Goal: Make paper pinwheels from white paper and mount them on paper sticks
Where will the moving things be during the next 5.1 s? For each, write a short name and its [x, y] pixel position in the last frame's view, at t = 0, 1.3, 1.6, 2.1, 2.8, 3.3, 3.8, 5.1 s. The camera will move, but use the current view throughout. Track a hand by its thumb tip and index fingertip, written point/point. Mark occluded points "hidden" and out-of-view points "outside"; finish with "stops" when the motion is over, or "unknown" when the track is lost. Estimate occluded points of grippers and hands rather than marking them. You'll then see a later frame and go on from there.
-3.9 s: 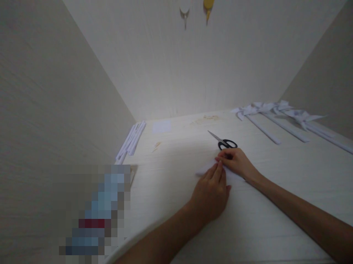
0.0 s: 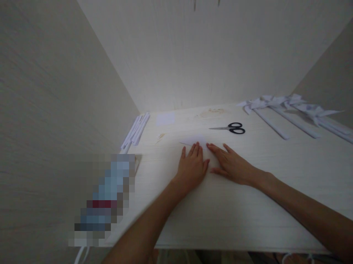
white paper square: [201, 142] [205, 140] [205, 140] [207, 140] [203, 143] [200, 143] [201, 147] [212, 152]
left hand: [208, 159]/[203, 147] [205, 160]/[203, 146] [211, 164]/[207, 149] [209, 163]/[207, 150] [209, 159]/[201, 145] [192, 148]/[191, 140] [194, 152]/[190, 142] [208, 158]/[209, 157]
right hand: [210, 170]/[206, 147] [220, 151]/[214, 140] [212, 159]/[209, 145] [223, 147]/[219, 140] [214, 160]/[208, 147] [215, 158]/[207, 148] [215, 157]/[208, 151] [222, 154]/[216, 157]

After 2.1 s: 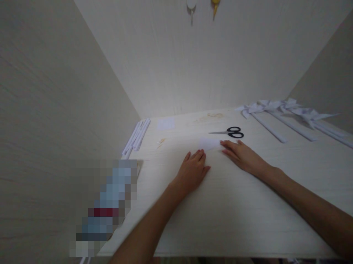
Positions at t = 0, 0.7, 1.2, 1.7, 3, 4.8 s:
white paper square: [207, 144] [203, 147] [201, 147] [202, 151] [213, 156] [211, 162]
left hand: [210, 167]/[207, 155] [209, 164]/[202, 150] [193, 152]/[191, 145] [194, 157]/[190, 147] [209, 162]/[210, 161] [206, 164]/[207, 157]
right hand: [223, 151]/[219, 144] [214, 164]/[209, 152] [216, 163]/[208, 153] [215, 161]/[209, 156] [222, 159]/[217, 161] [226, 168]/[218, 165]

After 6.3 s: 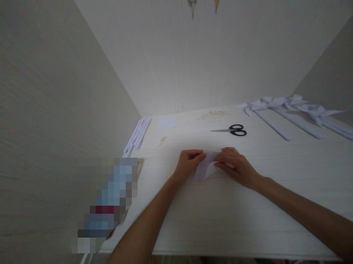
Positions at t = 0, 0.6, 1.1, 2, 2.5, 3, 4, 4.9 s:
white paper square: [208, 165] [213, 167] [213, 168] [214, 166] [214, 167] [213, 163] [211, 151] [215, 154]
left hand: [208, 155]/[208, 157] [215, 161]/[216, 157] [213, 162]/[216, 157] [213, 160]/[219, 159] [217, 159]/[216, 164] [211, 155]/[209, 162] [205, 148]/[206, 153] [208, 149]/[210, 155]
right hand: [215, 165]/[215, 167] [216, 158]/[218, 162] [216, 157]/[219, 162] [217, 155]/[221, 161] [217, 155]/[221, 161] [219, 157]/[221, 157] [213, 156]/[216, 161] [213, 157]/[215, 160]

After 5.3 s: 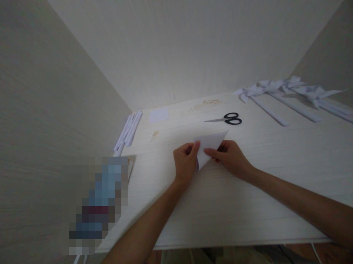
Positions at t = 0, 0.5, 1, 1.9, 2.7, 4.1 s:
right hand: [205, 151]/[209, 154] [205, 152]/[210, 154] [204, 151]/[210, 154] [205, 151]/[210, 155] [206, 149]/[205, 147] [217, 153]/[215, 155]

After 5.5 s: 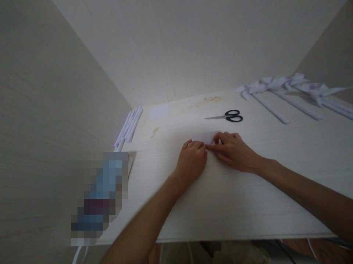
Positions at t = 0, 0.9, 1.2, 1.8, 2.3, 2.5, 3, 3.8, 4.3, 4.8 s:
white paper square: [205, 140] [206, 133] [205, 131] [202, 131] [204, 133] [201, 133] [205, 133] [209, 132] [198, 133] [198, 135]
left hand: [207, 152]/[209, 150] [212, 151]/[212, 140] [210, 148]/[209, 137] [186, 140]/[184, 133] [215, 150]/[207, 136] [203, 148]/[194, 136] [205, 152]/[201, 137] [208, 154]/[205, 140] [201, 147]/[187, 134] [204, 150]/[188, 137]
right hand: [216, 152]/[205, 149] [222, 140]/[216, 128] [213, 147]/[210, 138] [215, 147]/[210, 138] [215, 146]/[208, 137] [216, 146]/[209, 137] [217, 141]/[209, 131] [222, 141]/[224, 126] [210, 153]/[210, 135] [211, 151]/[208, 137]

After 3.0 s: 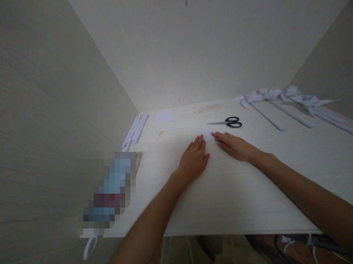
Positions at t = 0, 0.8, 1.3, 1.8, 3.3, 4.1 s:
white paper square: [208, 136] [211, 135] [201, 136] [201, 138] [206, 139] [211, 143]
left hand: [208, 154]/[204, 139] [211, 155]/[207, 142] [204, 149]/[191, 137] [207, 151]/[192, 140] [208, 153]/[200, 139] [203, 142]/[205, 143]
right hand: [219, 144]/[211, 135] [224, 144]/[225, 130] [212, 155]/[212, 139] [213, 153]/[210, 140] [217, 146]/[213, 140] [221, 138]/[219, 136]

